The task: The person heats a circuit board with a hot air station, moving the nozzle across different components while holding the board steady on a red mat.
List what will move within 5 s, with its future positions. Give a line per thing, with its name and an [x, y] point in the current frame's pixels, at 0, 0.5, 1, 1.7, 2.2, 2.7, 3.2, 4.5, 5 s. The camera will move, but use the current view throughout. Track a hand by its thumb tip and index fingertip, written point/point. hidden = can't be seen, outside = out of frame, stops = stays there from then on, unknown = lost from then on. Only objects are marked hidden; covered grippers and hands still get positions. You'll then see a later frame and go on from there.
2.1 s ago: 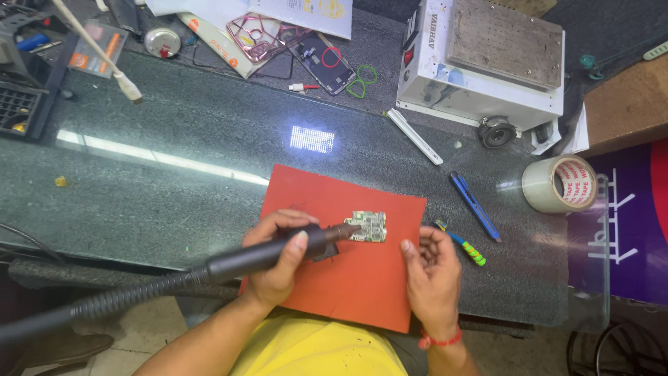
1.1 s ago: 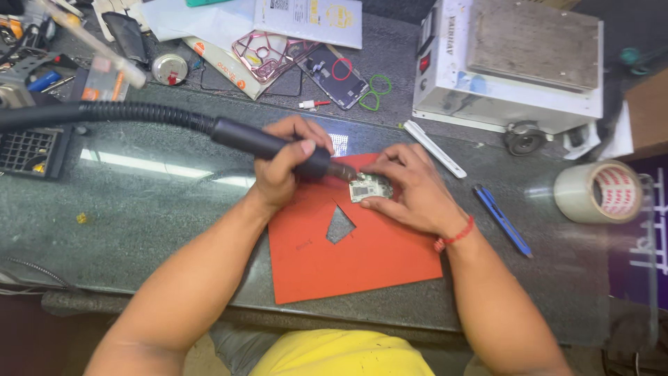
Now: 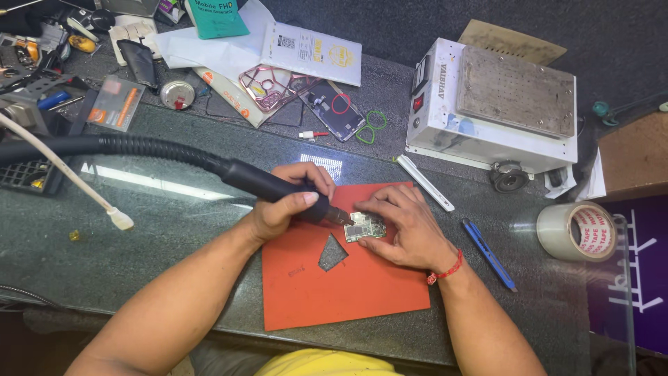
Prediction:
black hot air gun handpiece: [278, 190] [279, 209] [279, 206] [275, 213] [281, 199] [283, 193] [283, 182] stops
left hand: [311, 201]/[320, 195] [316, 218]/[323, 212] [318, 209]/[325, 201] [314, 218]/[317, 208] [316, 207]/[319, 201] [315, 198]/[319, 195] [317, 190]/[316, 194] [326, 184]/[324, 185] [321, 187]/[319, 189]
right hand: [365, 245]/[360, 211] [362, 244]/[360, 210] [362, 246]/[363, 213] [365, 240]/[370, 210] [364, 238]/[363, 208] [366, 236]/[366, 205] [364, 235]/[366, 203] [361, 235]/[360, 202] [360, 232]/[359, 201]

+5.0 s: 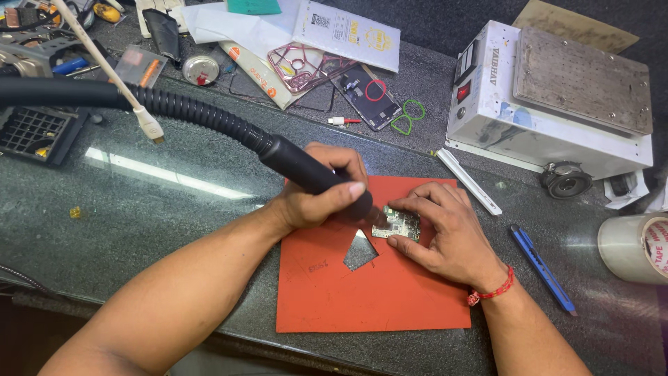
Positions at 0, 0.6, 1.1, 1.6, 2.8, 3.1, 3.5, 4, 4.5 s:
black hot air gun handpiece: [317, 179] [315, 172] [318, 173] [317, 175] [310, 166] [306, 171] [317, 178] [314, 169] [315, 180]
left hand: [356, 187]/[352, 190] [353, 185]/[351, 187] [358, 183]/[356, 187] [355, 183]/[350, 189] [348, 176]/[346, 190] [349, 173]/[344, 182] [356, 185]/[348, 189] [355, 181]/[348, 189] [353, 191]/[352, 194]

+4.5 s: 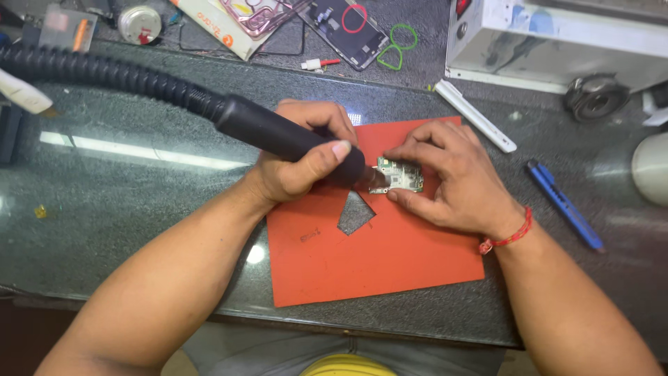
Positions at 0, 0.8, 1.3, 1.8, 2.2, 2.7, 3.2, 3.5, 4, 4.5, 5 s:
left hand: [341, 151]/[342, 153] [340, 158]/[337, 151] [339, 148]/[334, 150] [333, 139]/[331, 144] [336, 133]/[334, 139] [341, 144]/[338, 144] [337, 134]/[335, 136] [334, 143]/[334, 145] [333, 145]/[335, 145] [335, 141]/[333, 144] [336, 152]/[335, 151]

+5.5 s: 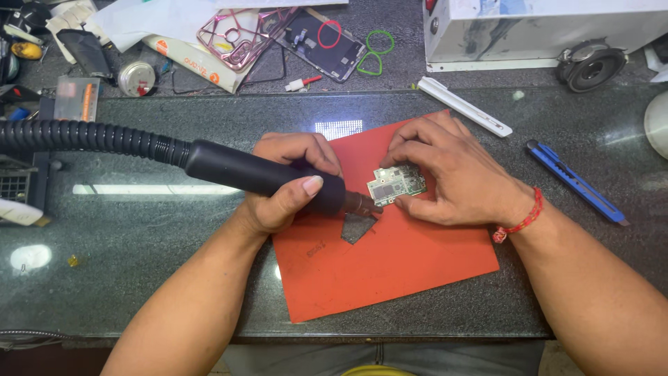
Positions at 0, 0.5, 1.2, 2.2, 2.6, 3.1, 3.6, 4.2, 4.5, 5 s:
black hot air gun handpiece: [267, 178] [270, 173] [272, 177] [271, 171] [265, 178] [263, 173] [263, 172] [255, 170] [259, 170] [262, 182]
small green circuit board: [397, 184] [398, 185] [396, 180] [397, 180] [396, 181] [398, 179] [395, 181] [394, 172] stops
left hand: [319, 183]/[323, 176] [323, 179]/[326, 169] [323, 178]/[324, 168] [323, 175]/[323, 164] [319, 179]/[324, 166] [312, 173]/[317, 163] [318, 171]/[319, 162] [312, 159]/[312, 153] [311, 168]/[314, 159] [312, 174]/[314, 161]
right hand: [404, 205]/[392, 168] [402, 206]/[391, 168] [401, 202]/[391, 163] [401, 201]/[392, 162] [400, 201]/[392, 164] [400, 196]/[393, 157] [394, 203]/[387, 165] [392, 189]/[390, 151] stops

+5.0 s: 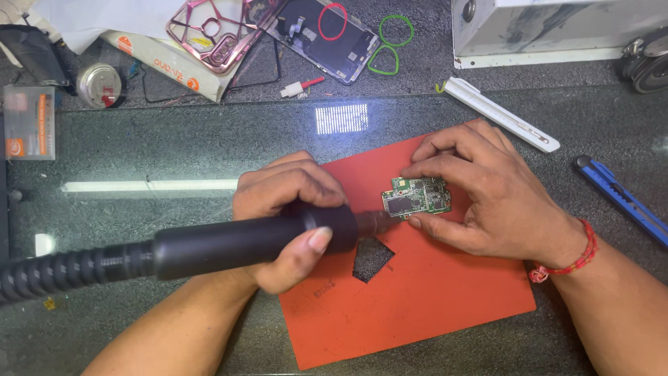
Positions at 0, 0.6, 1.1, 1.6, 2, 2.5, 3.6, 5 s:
black hot air gun handpiece: [258, 241] [255, 246] [252, 247] [238, 250] [238, 240] [241, 244] stops
small green circuit board: [416, 197] [419, 201] [419, 204] [413, 212] [416, 218] stops
left hand: [322, 230]/[322, 202] [323, 241]/[323, 211] [327, 241]/[325, 207] [308, 232]/[314, 206] [320, 240]/[322, 214] [314, 244]/[319, 210] [320, 251]/[321, 216] [319, 253]/[319, 217]
right hand: [414, 223]/[412, 179] [418, 223]/[415, 180] [419, 224]/[416, 180] [415, 233]/[408, 189] [415, 241]/[406, 199] [414, 239]/[404, 198] [414, 240]/[406, 199] [418, 244]/[412, 200]

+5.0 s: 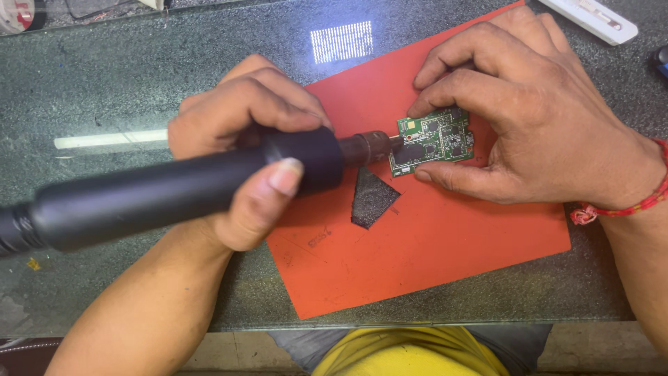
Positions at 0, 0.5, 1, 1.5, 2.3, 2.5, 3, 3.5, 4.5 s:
black hot air gun handpiece: [193, 188] [190, 189] [199, 211] [207, 201] [209, 211] [206, 178] [224, 202] [226, 208] [213, 208]
small green circuit board: [431, 140] [431, 140] [428, 142] [428, 141] [426, 142] [421, 137] [407, 138] stops
left hand: [304, 192]/[305, 144] [300, 192]/[302, 143] [297, 200]/[304, 148] [300, 189]/[310, 137] [309, 193]/[312, 140] [309, 167]/[309, 118] [322, 178]/[312, 126] [317, 181]/[312, 126] [314, 182]/[307, 129]
right hand: [433, 173]/[428, 118] [433, 171]/[427, 117] [435, 176]/[423, 123] [433, 175]/[424, 122] [429, 177]/[421, 123] [424, 173]/[424, 110] [429, 166]/[428, 101] stops

